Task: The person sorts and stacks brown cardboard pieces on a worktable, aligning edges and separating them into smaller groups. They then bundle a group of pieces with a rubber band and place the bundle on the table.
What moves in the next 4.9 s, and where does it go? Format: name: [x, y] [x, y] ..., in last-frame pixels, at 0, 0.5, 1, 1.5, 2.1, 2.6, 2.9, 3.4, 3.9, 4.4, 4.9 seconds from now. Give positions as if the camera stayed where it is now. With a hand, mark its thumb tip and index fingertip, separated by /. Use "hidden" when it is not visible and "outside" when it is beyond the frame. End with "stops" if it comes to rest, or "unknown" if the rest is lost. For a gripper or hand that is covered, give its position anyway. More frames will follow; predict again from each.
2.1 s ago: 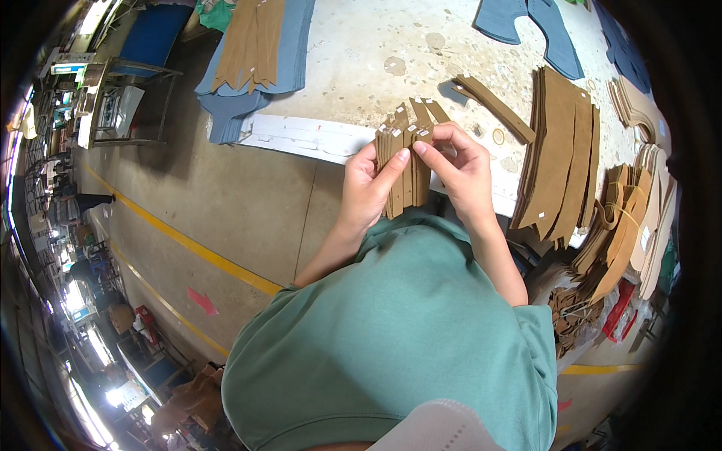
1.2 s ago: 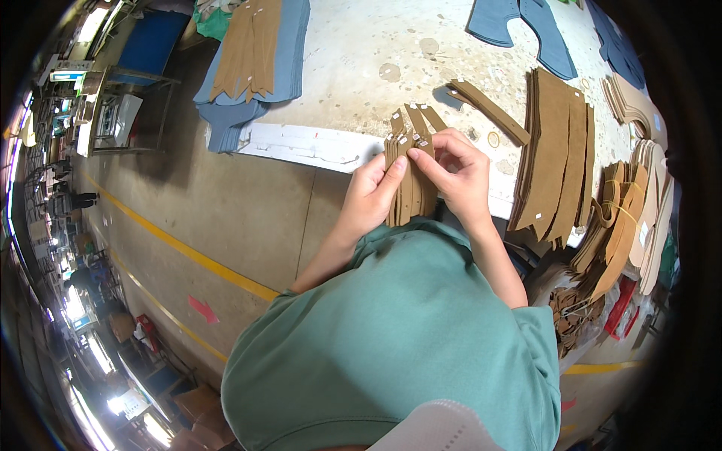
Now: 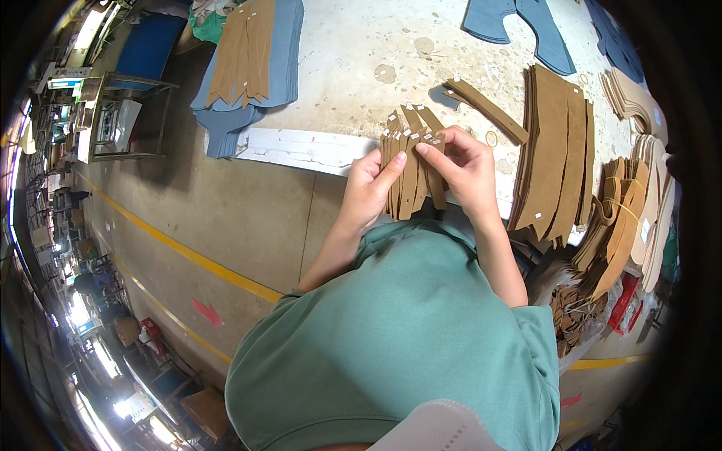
thick bunch of brown strips: [411, 173] [414, 175] [414, 173] [438, 165] [515, 182] [453, 191] [446, 165] [455, 205] [413, 165] [431, 152] [420, 155]
single brown notched strip: hidden hidden hidden [385, 169] [358, 127] [370, 119] stops
left hand: [400, 154]/[412, 147] [395, 154]/[413, 149] [392, 148]/[404, 161] [378, 129]/[375, 126] [347, 92]/[349, 96] [406, 117]/[424, 126] [419, 135]/[442, 139] [419, 129]/[446, 135] [419, 181]/[421, 155] [424, 163]/[424, 142] [427, 161]/[426, 143]
right hand: [421, 149]/[424, 146] [415, 150]/[419, 147] [416, 148]/[420, 144] [446, 145]/[448, 141] [525, 184]/[529, 174] [453, 178]/[457, 165] [441, 139]/[443, 135] [433, 172]/[432, 140] [428, 168]/[422, 144] [438, 176]/[469, 125] [429, 173]/[450, 125]

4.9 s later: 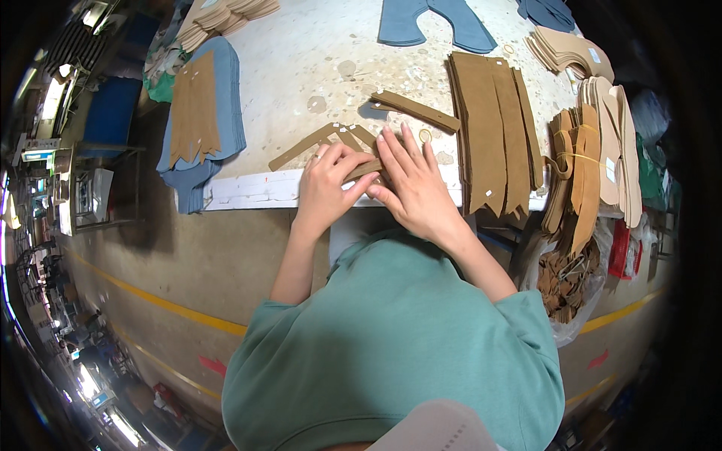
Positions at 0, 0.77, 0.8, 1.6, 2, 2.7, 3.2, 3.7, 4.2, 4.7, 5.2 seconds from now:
thick bunch of brown strips: [363, 170] [405, 113] [404, 113] [331, 159] [331, 123] [337, 55] [342, 52] [334, 53] [222, 56] [358, 144] [388, 167]
thin stack of brown strips: [416, 110] [405, 119] [404, 118] hidden hidden hidden hidden hidden hidden hidden hidden
yellow rubber band: [425, 135] [425, 135] [425, 135] [425, 135] [425, 135] [425, 135] [425, 135] [425, 135] [434, 136] [443, 136] [467, 157]
left hand: [372, 175]/[367, 158] [317, 153]/[311, 143] [320, 154]/[312, 145] [344, 159]/[317, 150] [338, 137]/[326, 113] [329, 71]/[334, 47] [343, 67]/[335, 45] [337, 62]/[330, 46] [205, 54]/[238, 24] [332, 141]/[360, 114] [359, 156]/[394, 134]
right hand: [374, 184]/[384, 136] [413, 123]/[420, 114] [411, 124]/[418, 115] [354, 157]/[345, 149] [415, 121]/[407, 101] [364, 54]/[352, 24] [356, 60]/[357, 28] [384, 46]/[378, 36] [425, 130]/[423, 123] [422, 134]/[424, 127] [437, 154]/[442, 131]

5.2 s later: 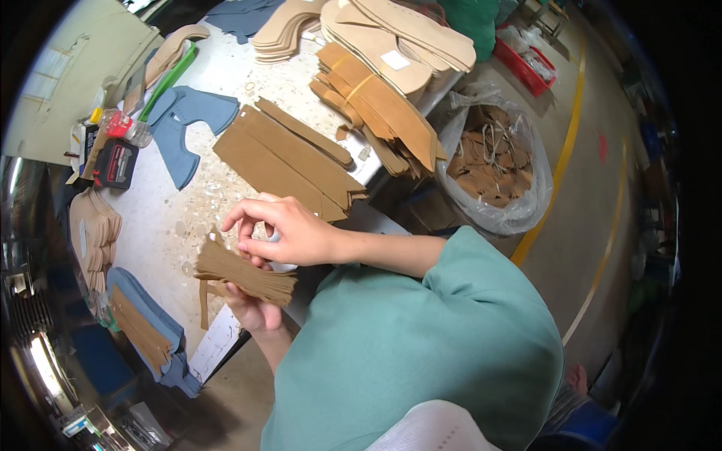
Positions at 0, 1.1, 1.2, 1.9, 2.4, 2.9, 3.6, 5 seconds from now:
thick bunch of brown strips: [245, 274] [257, 274] [255, 269] [258, 266] [268, 267] [265, 273] [250, 329] [242, 281]
yellow rubber band: [239, 244] [211, 261] [208, 263] [212, 265] hidden hidden hidden [217, 286]
left hand: [219, 290]/[230, 249] [249, 293]/[251, 247] [246, 288]/[246, 246] [243, 261]/[255, 237] [254, 275]/[263, 233] [263, 281]/[269, 244] [239, 336]/[267, 278] [227, 279]/[230, 247]
right hand: [244, 247]/[232, 230] [258, 248]/[225, 227] [260, 243]/[235, 223] [255, 228]/[242, 221] [252, 220]/[239, 211] [254, 214]/[237, 203] [323, 216]/[277, 231] [251, 244]/[243, 254]

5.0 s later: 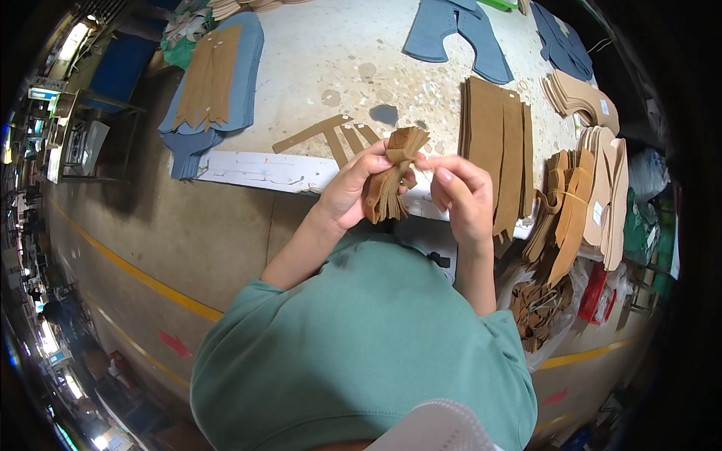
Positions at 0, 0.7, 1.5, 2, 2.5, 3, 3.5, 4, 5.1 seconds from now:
thick bunch of brown strips: [391, 175] [385, 178] [387, 169] [382, 168] [375, 151] [534, 145] [497, 145] stops
yellow rubber band: [406, 162] [410, 167] [387, 165] [392, 163] [361, 134] [536, 112] [487, 121] stops
single brown notched strip: [307, 133] [307, 133] [307, 133] [307, 133] [307, 133] [307, 133] [307, 133] [313, 147] [360, 147]
single brown notched strip: [336, 149] [336, 149] [336, 149] [336, 149] [336, 149] [336, 149] [336, 149] [336, 149] [350, 170]
single brown notched strip: [370, 135] [370, 135] [370, 135] [370, 135] [370, 135] [370, 135] [370, 135] [384, 160] [365, 150]
left hand: [383, 157]/[408, 142] [383, 153]/[401, 146] [395, 180]/[387, 141] [386, 180]/[387, 138] [366, 147]/[350, 110] [330, 132]/[336, 121] [300, 122]/[298, 116] [320, 137]/[314, 133] [335, 148]/[325, 141]
right hand: [443, 171]/[426, 165] [427, 154]/[437, 131] [404, 180]/[401, 142] [398, 173]/[416, 130] [393, 172]/[388, 151] [541, 152]/[544, 141] [437, 157]/[440, 146] [388, 155]/[391, 145] [356, 160]/[360, 145]

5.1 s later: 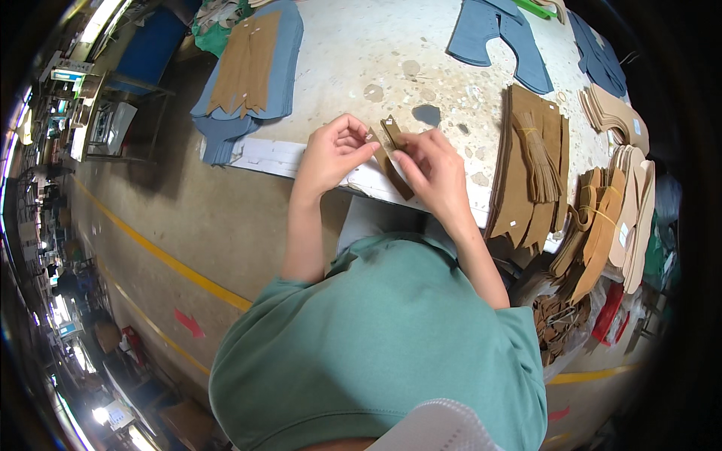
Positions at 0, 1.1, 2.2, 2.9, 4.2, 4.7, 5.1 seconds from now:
single brown notched strip: [390, 168] [382, 164] [390, 166] [402, 145] [400, 154] [411, 155] [409, 161]
single brown notched strip: hidden [408, 162] [401, 148] hidden hidden hidden hidden
single brown notched strip: [407, 150] [419, 152] [413, 143] [410, 137] [417, 153] [474, 144] [477, 145]
left hand: [376, 145]/[365, 137] [372, 139]/[367, 130] [380, 140]/[375, 129] [393, 130]/[381, 117] [394, 144]/[391, 137] [395, 146]/[396, 141] [399, 166]/[397, 158]
right hand: [396, 158]/[401, 144] [415, 151]/[419, 138] [410, 152]/[415, 143] [415, 156]/[418, 141] [428, 152]/[432, 144] [476, 143]/[507, 113] [476, 146]/[506, 126]

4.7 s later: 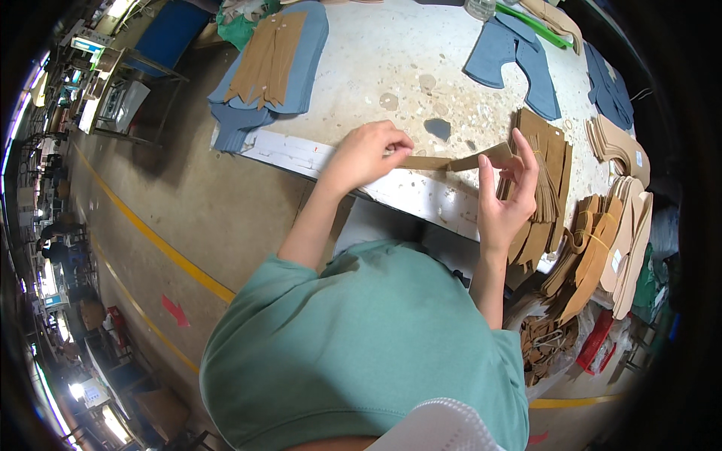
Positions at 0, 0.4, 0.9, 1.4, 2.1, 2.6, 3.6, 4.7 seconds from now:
thick bunch of brown strips: [544, 180] [544, 180] [544, 180] [544, 180] [544, 180] [544, 180] [544, 180] [446, 154]
yellow rubber band: [533, 152] [533, 152] [533, 152] [533, 152] [533, 152] [533, 152] [533, 152] [454, 133]
single brown notched strip: [420, 163] [420, 169] [321, 66] hidden hidden hidden hidden hidden
single brown notched strip: [481, 159] [483, 161] [479, 165] [479, 164] [249, 66] [253, 70] hidden hidden
left hand: [404, 155]/[405, 150] [405, 175]/[404, 167] [321, 69]/[315, 65] [313, 57]/[304, 46] [255, 42]/[254, 38] [256, 49]/[249, 50] [316, 36]/[321, 30] [446, 135]/[461, 133]
right hand: [482, 159]/[515, 133] [482, 162]/[512, 146] [481, 166]/[509, 151] [473, 163]/[499, 143] [448, 155]/[453, 137] [445, 158]/[449, 141] [428, 168]/[424, 155] [560, 207]/[566, 185]

